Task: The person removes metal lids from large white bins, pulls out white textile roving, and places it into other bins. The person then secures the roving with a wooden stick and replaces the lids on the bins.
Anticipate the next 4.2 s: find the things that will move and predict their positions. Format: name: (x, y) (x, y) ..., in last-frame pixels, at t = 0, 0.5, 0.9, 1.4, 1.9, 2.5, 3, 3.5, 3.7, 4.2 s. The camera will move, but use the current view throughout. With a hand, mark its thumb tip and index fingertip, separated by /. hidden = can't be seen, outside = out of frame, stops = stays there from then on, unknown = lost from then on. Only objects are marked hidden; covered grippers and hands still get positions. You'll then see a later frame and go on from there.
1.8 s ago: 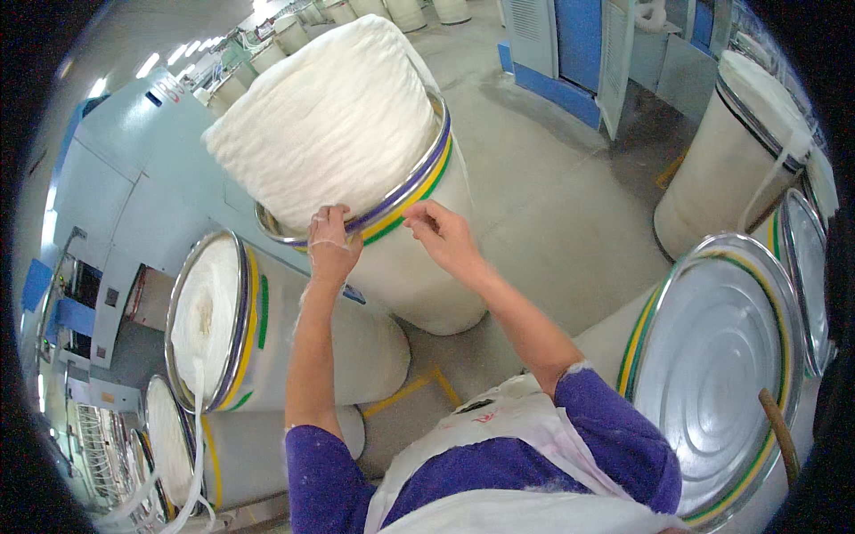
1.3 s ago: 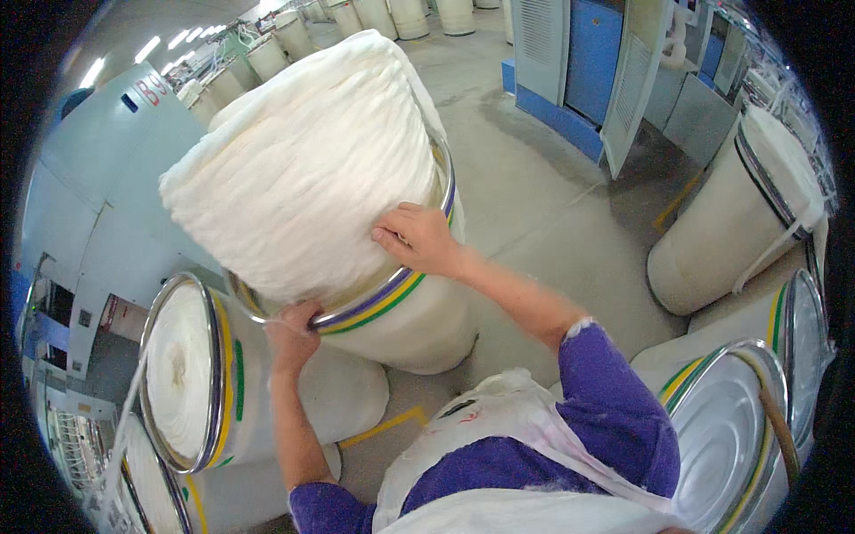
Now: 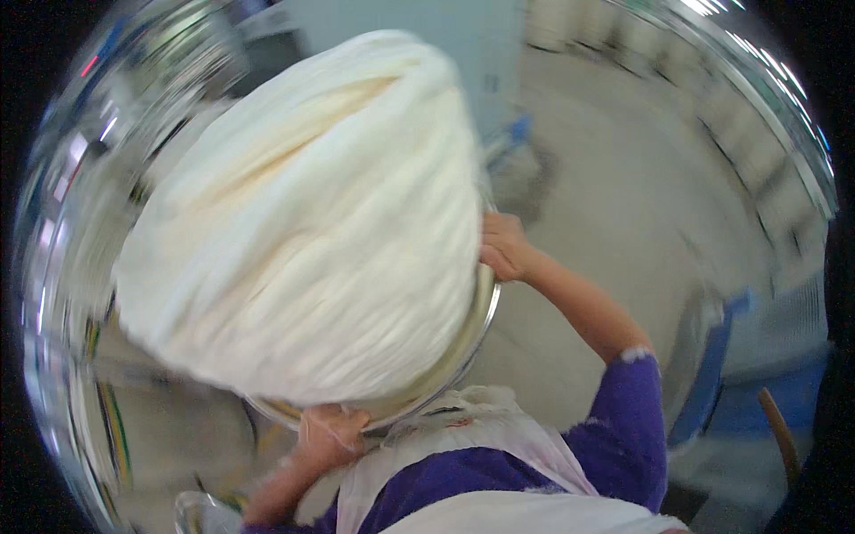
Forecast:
large white bin heaped with roving: (334, 267) (256, 355) (227, 380) (189, 392) (169, 378) (153, 374) (158, 338) (166, 330) (174, 318) (174, 318)
left hand: (354, 430)/(358, 427) (276, 475)/(281, 470) (225, 490)/(225, 481) (195, 471)/(193, 460) (192, 342)/(183, 338) (204, 354)/(198, 345) (187, 318)/(182, 312) (168, 304)/(162, 295) (179, 293)/(172, 281) (253, 203)/(251, 185)
right hand: (475, 251)/(478, 255) (317, 321)/(328, 315) (231, 361)/(250, 348) (170, 340)/(188, 334) (165, 331)/(175, 325) (177, 335)/(184, 328) (165, 296)/(172, 293) (156, 295)/(159, 290) (181, 262)/(180, 258) (261, 165)/(283, 164)

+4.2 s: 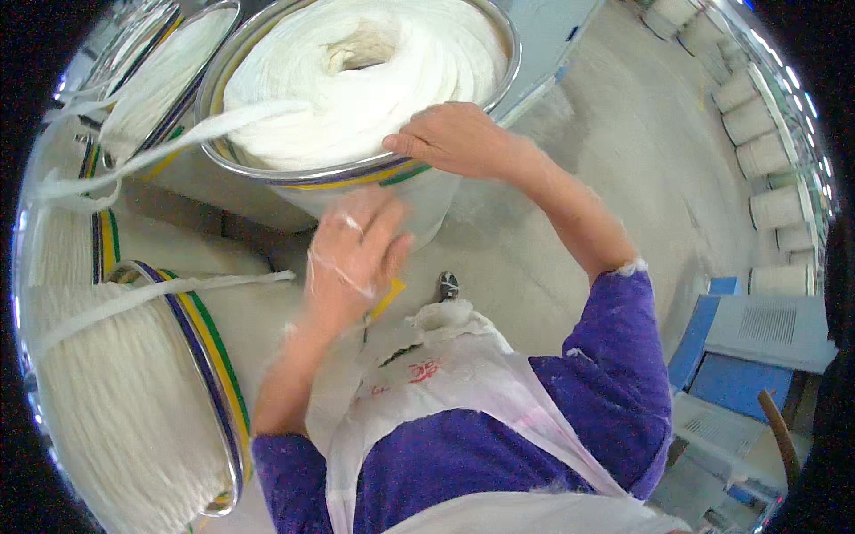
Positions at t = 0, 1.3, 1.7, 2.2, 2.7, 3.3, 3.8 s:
coil of white roving: (361, 80) (372, 50) outside (328, 26) (347, 37) (346, 60) (359, 48)
left hand: (395, 239)/(397, 207) (389, 172)/(380, 167) (321, 57)/(367, 15) (312, 19)/outside (330, 10)/outside (332, 49)/(353, 6) (392, 107)/(380, 100)
right hand: (389, 147)/(418, 141) (373, 124)/(378, 116) (376, 139)/(389, 133) (433, 35)/(428, 17) outside (448, 10)/(437, 16) (491, 35)/(495, 41)

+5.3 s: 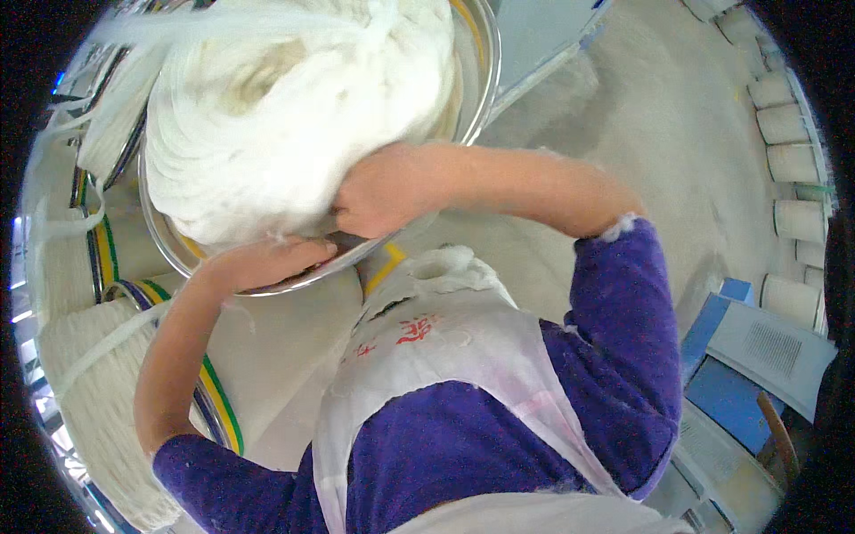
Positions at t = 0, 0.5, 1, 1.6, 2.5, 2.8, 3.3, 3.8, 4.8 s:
coil of white roving: (294, 113) (314, 86) (304, 37) (287, 24) (271, 12) outside outside (251, 4) (388, 75)
left hand: (336, 255)/(336, 252) (332, 170)/(351, 134) (249, 8)/outside (255, 20)/outside (223, 176)/(237, 148) (201, 166)/(207, 146) (105, 213)/(108, 192) (143, 403)/(124, 379) (267, 258)/(287, 251)
right hand: (358, 227)/(360, 214) (356, 200)/(332, 201) (383, 70)/(372, 64) (245, 163)/(264, 147) outside outside outside outside (349, 267)/(332, 240)

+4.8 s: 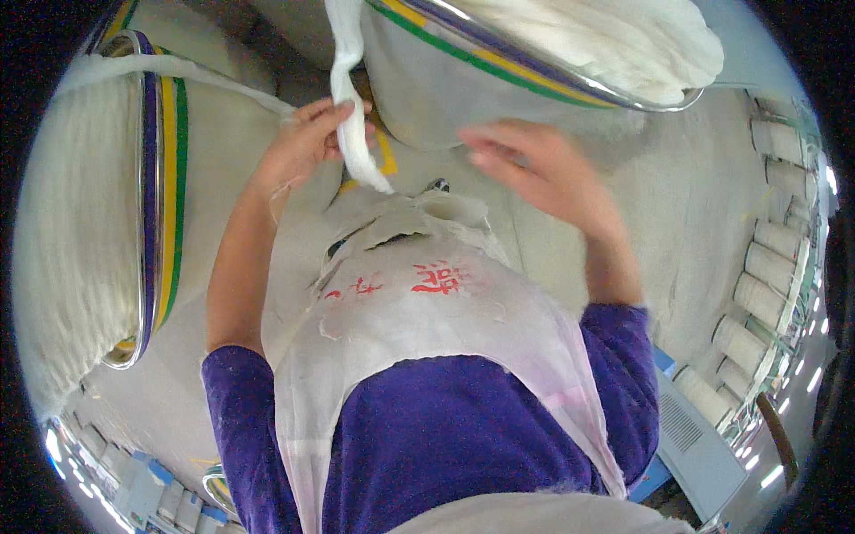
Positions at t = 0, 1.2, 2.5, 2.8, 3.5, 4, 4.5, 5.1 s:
coil of white roving: (601, 40) (694, 89) (655, 39) (651, 29) (630, 5) outside outside outside
loose strand of white roving: (194, 72) (194, 72) (246, 22) (220, 23) (590, 150) (481, 135) (476, 117) (514, 114)
left hand: (348, 104)/(364, 110) (417, 113)/(431, 120) (390, 174)/(406, 160) (354, 159)/(364, 138) (470, 82)/(466, 91) (334, 126)/(345, 119) (413, 36)/outside (451, 11)/outside
right hand: (482, 163)/(469, 127) (419, 174)/(414, 167) (338, 101)/(341, 83) (312, 104)/(310, 84) (534, 125)/(518, 126) (522, 75)/(497, 72) (523, 68)/(513, 73) (542, 82)/(522, 57)

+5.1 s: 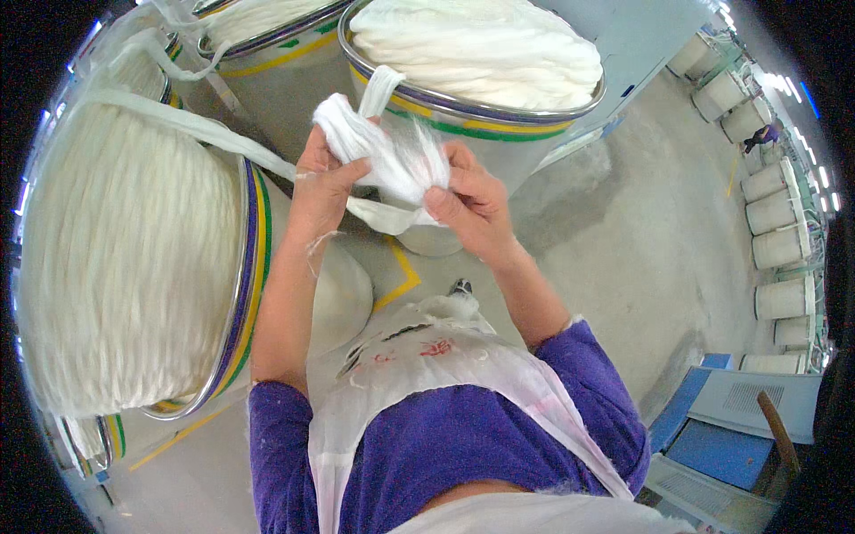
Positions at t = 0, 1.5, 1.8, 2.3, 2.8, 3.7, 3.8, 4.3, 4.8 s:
coil of white roving: (478, 51) (476, 59) (485, 62) (511, 55) (510, 55) (500, 42) (495, 40) stops
loose strand of white roving: (374, 214) (322, 220) (335, 224) (403, 200) (374, 226) (311, 278) (317, 279) (301, 240) (302, 231)
wooden stick: (780, 435) (734, 328) (706, 268) (392, 73) (413, 49) (413, 71) (417, 68) (427, 82) (417, 79)
left hand: (369, 163)/(350, 108) (361, 137)/(346, 102) (373, 142)/(343, 91) (407, 124)/(396, 76) (399, 119)/(405, 86) (400, 161)/(406, 129) (402, 158)/(408, 126) (401, 154)/(408, 136) (399, 148)/(402, 141)
right hand: (423, 189)/(410, 179) (694, 382)/(710, 280) (592, 188)/(559, 130) (390, 98)/(395, 72) (394, 90)/(402, 58) (388, 98)/(379, 71) (386, 94)/(385, 74) (398, 88)/(392, 74) (391, 81)/(397, 74)

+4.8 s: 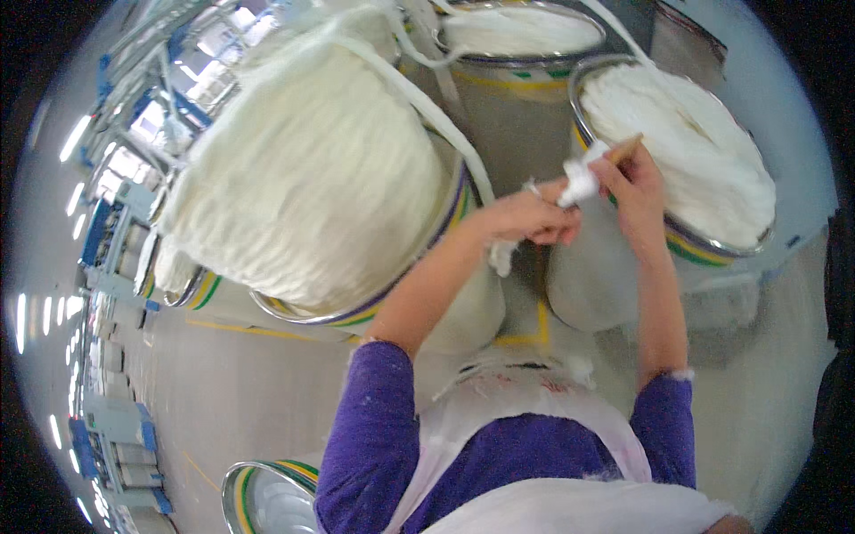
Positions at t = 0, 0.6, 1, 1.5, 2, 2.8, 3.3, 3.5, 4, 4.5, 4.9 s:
loose strand of white roving: (501, 247) (489, 189) (452, 321) (452, 321) (452, 321) (452, 321) (452, 321) (452, 321) hidden hidden hidden
wooden stick: (615, 156) (580, 309) (618, 392) (615, 129) (571, 61) stops
empty white bin with metal top plate: (274, 501) (274, 501) (274, 501) (274, 501) outside outside (193, 468) (183, 443) (160, 403) (157, 385) (158, 380)
empty white bin with metal top plate: outside outside outside outside outside outside outside outside outside (274, 528) (217, 491)
left hand: (581, 217)/(586, 212) (523, 236)/(517, 200) (500, 282)/(499, 262) (470, 435)/(458, 422) outside outside outside outside outside outside (214, 492)/(213, 498)
right hand: (595, 159)/(600, 154) (599, 255)/(587, 252) (541, 342)/(525, 332) (657, 289)/(536, 271) outside outside (230, 504)/(224, 498) (212, 481)/(208, 476) (182, 436)/(181, 436) (169, 408)/(169, 409) (158, 402)/(156, 398)

